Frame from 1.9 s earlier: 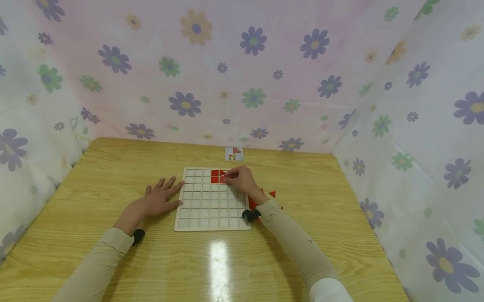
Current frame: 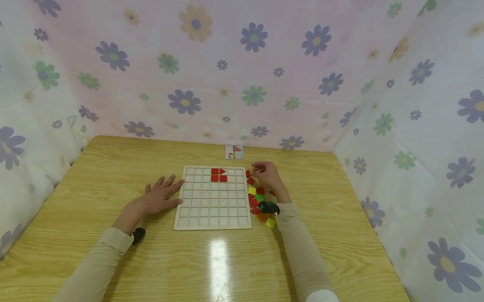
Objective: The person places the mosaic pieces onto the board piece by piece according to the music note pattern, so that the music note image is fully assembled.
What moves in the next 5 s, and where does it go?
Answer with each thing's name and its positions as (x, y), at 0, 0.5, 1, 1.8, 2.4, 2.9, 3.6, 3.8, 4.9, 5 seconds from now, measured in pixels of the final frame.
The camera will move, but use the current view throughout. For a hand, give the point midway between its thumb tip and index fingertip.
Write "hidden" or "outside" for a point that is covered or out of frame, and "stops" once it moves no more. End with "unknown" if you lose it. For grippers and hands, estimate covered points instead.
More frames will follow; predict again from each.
red triangle tile: hidden hidden hidden (272, 193) (273, 193) (271, 192) (246, 191) (241, 191) (231, 179) (231, 179)
right hand: (255, 170) (261, 184) (265, 191) (275, 194) (277, 195) (273, 197) (248, 192) (243, 193) (235, 178) (235, 178)

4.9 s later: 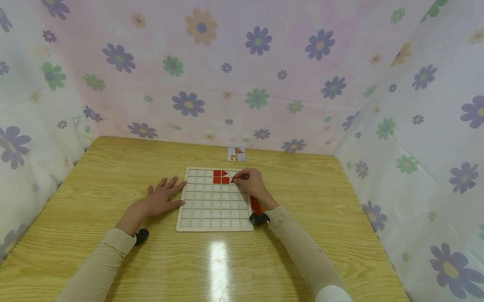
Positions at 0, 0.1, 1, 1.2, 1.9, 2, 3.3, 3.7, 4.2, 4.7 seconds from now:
right hand: (237, 180) (237, 180) (236, 180) (237, 181) (237, 182) (237, 182) (249, 167) (266, 165) (268, 176) (264, 189)

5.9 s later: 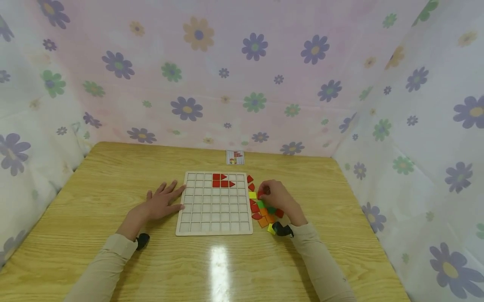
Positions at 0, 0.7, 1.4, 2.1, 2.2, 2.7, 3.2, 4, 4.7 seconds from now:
red square tile: (260, 194) (249, 195) (232, 203) (223, 191) (223, 191) (218, 191) stops
right hand: (264, 196) (253, 196) (236, 203) (229, 192) (228, 191) (223, 190) stops

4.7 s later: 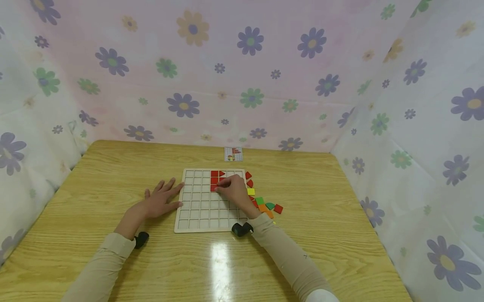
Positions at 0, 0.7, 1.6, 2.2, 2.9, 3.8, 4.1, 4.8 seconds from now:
red square tile: (255, 204) (255, 204) (255, 204) (253, 205) (251, 201) (227, 190) (225, 188) (223, 187)
right hand: (220, 188) (223, 188) (257, 205) (257, 206) (254, 202) (232, 188) (230, 187) (228, 186)

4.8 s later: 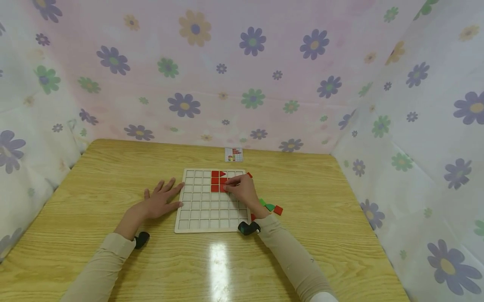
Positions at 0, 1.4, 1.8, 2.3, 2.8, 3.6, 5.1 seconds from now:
right hand: (228, 187) (229, 189) (229, 189) (231, 189) (247, 178) (266, 190) (283, 202)

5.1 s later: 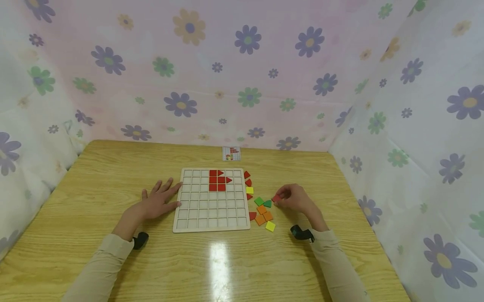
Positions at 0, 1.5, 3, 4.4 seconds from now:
red square tile: (276, 199) (244, 198) (230, 187) (230, 188)
right hand: (281, 200) (250, 199) (236, 186) (254, 180)

